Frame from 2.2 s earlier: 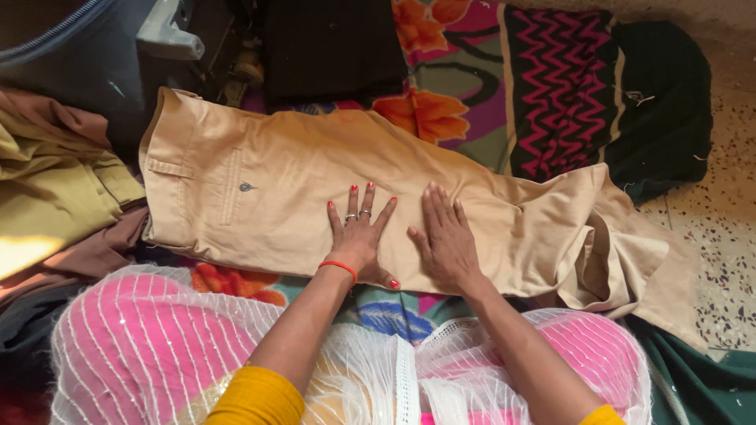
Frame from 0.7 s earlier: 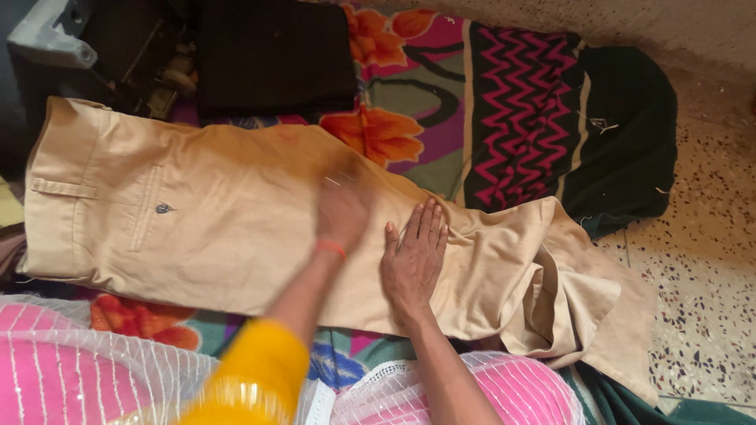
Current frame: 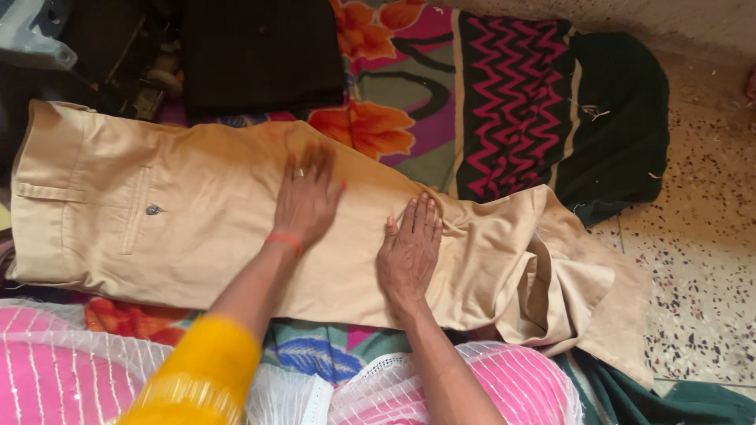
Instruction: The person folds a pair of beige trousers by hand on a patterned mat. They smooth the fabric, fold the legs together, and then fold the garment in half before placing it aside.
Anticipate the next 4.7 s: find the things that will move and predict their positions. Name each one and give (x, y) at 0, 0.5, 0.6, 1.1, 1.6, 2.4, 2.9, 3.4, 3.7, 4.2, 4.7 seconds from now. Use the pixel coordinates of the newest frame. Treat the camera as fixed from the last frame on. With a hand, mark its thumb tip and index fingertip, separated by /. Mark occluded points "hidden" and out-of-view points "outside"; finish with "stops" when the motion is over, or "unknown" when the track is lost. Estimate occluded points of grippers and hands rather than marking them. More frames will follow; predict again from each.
left hand: (341, 180)/(326, 144) (320, 204)/(304, 165) (320, 205)/(307, 165) (345, 211)/(332, 176) (359, 180)/(346, 142) (328, 209)/(306, 172) (327, 204)/(306, 169) (349, 185)/(326, 147) (332, 180)/(311, 145) (338, 219)/(324, 182) (338, 216)/(323, 180)
right hand: (392, 220)/(417, 198) (341, 230)/(360, 192) (318, 239)/(330, 199) (417, 213)/(440, 184) (418, 215)/(440, 187) (387, 215)/(416, 186) (401, 216)/(422, 188) (400, 219)/(421, 190) (399, 220)/(420, 191) (356, 220)/(377, 191) (412, 225)/(435, 198)

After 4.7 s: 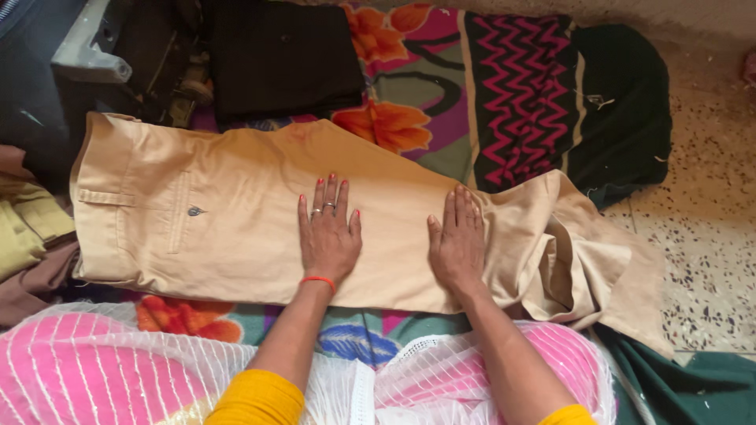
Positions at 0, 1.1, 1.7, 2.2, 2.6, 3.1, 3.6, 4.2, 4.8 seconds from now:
left hand: (361, 212)/(345, 178) (359, 194)/(341, 161) (357, 194)/(340, 162) (359, 195)/(341, 166) (397, 242)/(389, 201) (364, 221)/(349, 182) (361, 221)/(348, 184) (361, 220)/(344, 185) (393, 193)/(378, 152)
right hand: (433, 219)/(454, 192) (400, 220)/(430, 195) (426, 210)/(456, 189) (419, 229)/(448, 200) (421, 229)/(449, 201) (380, 228)/(403, 196) (436, 210)/(462, 185) (425, 230)/(457, 203) (425, 231)/(457, 204)

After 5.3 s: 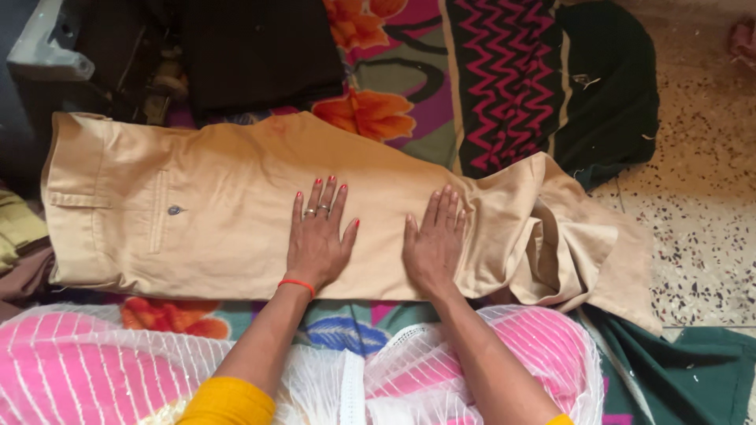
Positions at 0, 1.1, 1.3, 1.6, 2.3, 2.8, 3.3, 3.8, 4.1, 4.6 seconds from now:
beige trousers: (357, 216) (357, 216) (357, 216) (357, 216) (357, 216) (357, 216) (357, 216) (329, 200) (335, 194) (342, 197)
left hand: (355, 220)/(341, 182) (364, 248)/(357, 220) (388, 313)/(386, 292) (381, 303)/(395, 281) (386, 297)/(394, 283) (384, 300)/(393, 291) (380, 299)/(388, 292) (380, 286)/(382, 280) (286, 249)/(289, 246) (314, 259)/(313, 232)
right hand: (402, 220)/(429, 191) (393, 276)/(394, 260) (411, 219)/(412, 209) (420, 181)/(418, 159) (420, 178)/(430, 158) (410, 197)/(406, 180) (422, 173)/(428, 156) (414, 128)/(428, 136) (358, 104)/(375, 108) (350, 199)/(346, 162)

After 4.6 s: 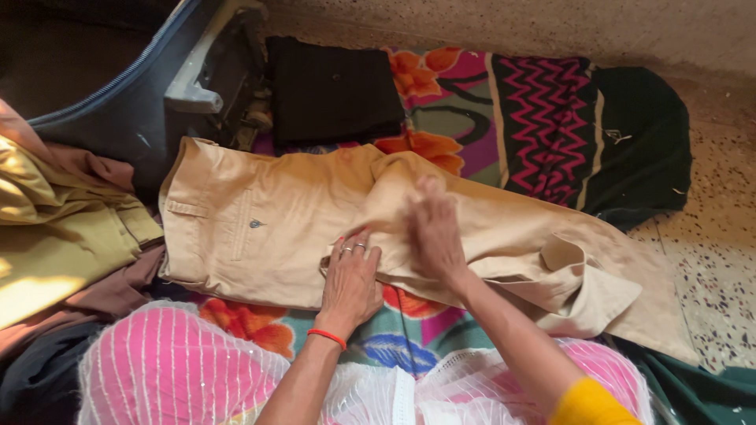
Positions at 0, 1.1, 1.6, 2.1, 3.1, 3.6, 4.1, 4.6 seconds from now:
beige trousers: (402, 224) (413, 232) (416, 231) (414, 230) (413, 226) (416, 225) (422, 225) (407, 238)
left hand: (374, 277)/(375, 253) (400, 264)/(391, 256) (396, 249)/(389, 251) (392, 237)/(380, 243) (396, 243)/(382, 248) (394, 254)/(383, 249) (386, 253)/(382, 246) (369, 230)/(363, 213)
right hand: (407, 226)/(408, 194) (613, 272)/(613, 269) (528, 282)/(525, 255) (546, 269)/(545, 260) (645, 222)/(648, 222) (685, 139)/(683, 145) (631, 195)/(617, 176) (465, 275)/(455, 266)

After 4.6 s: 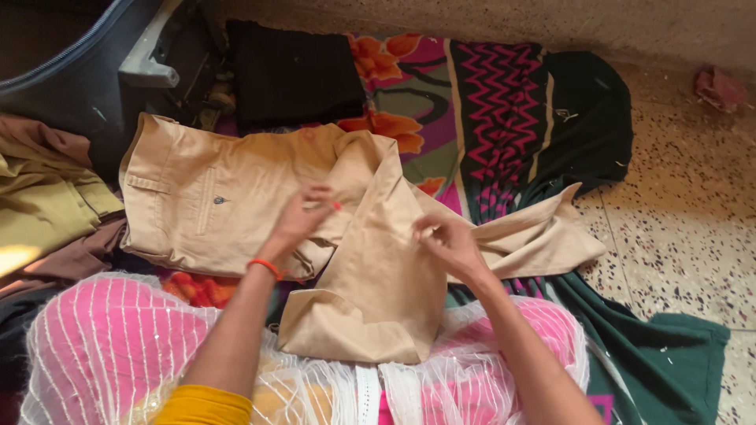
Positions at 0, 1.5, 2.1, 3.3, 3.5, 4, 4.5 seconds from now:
beige trousers: (369, 213) (356, 222) (365, 216) (369, 211) (368, 210) (369, 207) (377, 203)
left hand: (330, 204)/(326, 189) (396, 208)/(405, 191) (449, 285)/(463, 268) (340, 224)/(343, 209) (344, 240)/(344, 230) (337, 231)/(347, 226) (337, 244)/(347, 236)
right hand: (420, 245)/(412, 237) (479, 242)/(487, 235) (522, 262)/(519, 260) (404, 292)/(401, 268) (367, 308)/(379, 280) (414, 289)/(410, 279) (625, 250)/(629, 239)

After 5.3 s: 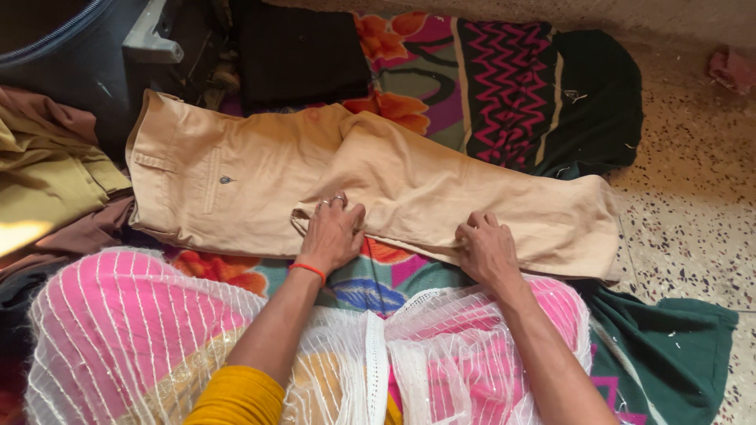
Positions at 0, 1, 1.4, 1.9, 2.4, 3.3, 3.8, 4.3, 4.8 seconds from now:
left hand: (362, 230)/(359, 214) (365, 216)/(364, 212) (358, 226)/(363, 217) (354, 226)/(356, 225) (350, 222)/(348, 223) (369, 232)/(354, 187) (368, 233)/(352, 189) (409, 197)/(399, 156) (382, 172)/(372, 140)
right hand: (462, 251)/(461, 239) (466, 240)/(462, 226) (469, 230)/(465, 220) (476, 254)/(477, 251) (482, 257)/(476, 254) (417, 207)/(444, 180) (397, 198)/(416, 171) (422, 195)/(444, 174) (420, 197)/(441, 175)

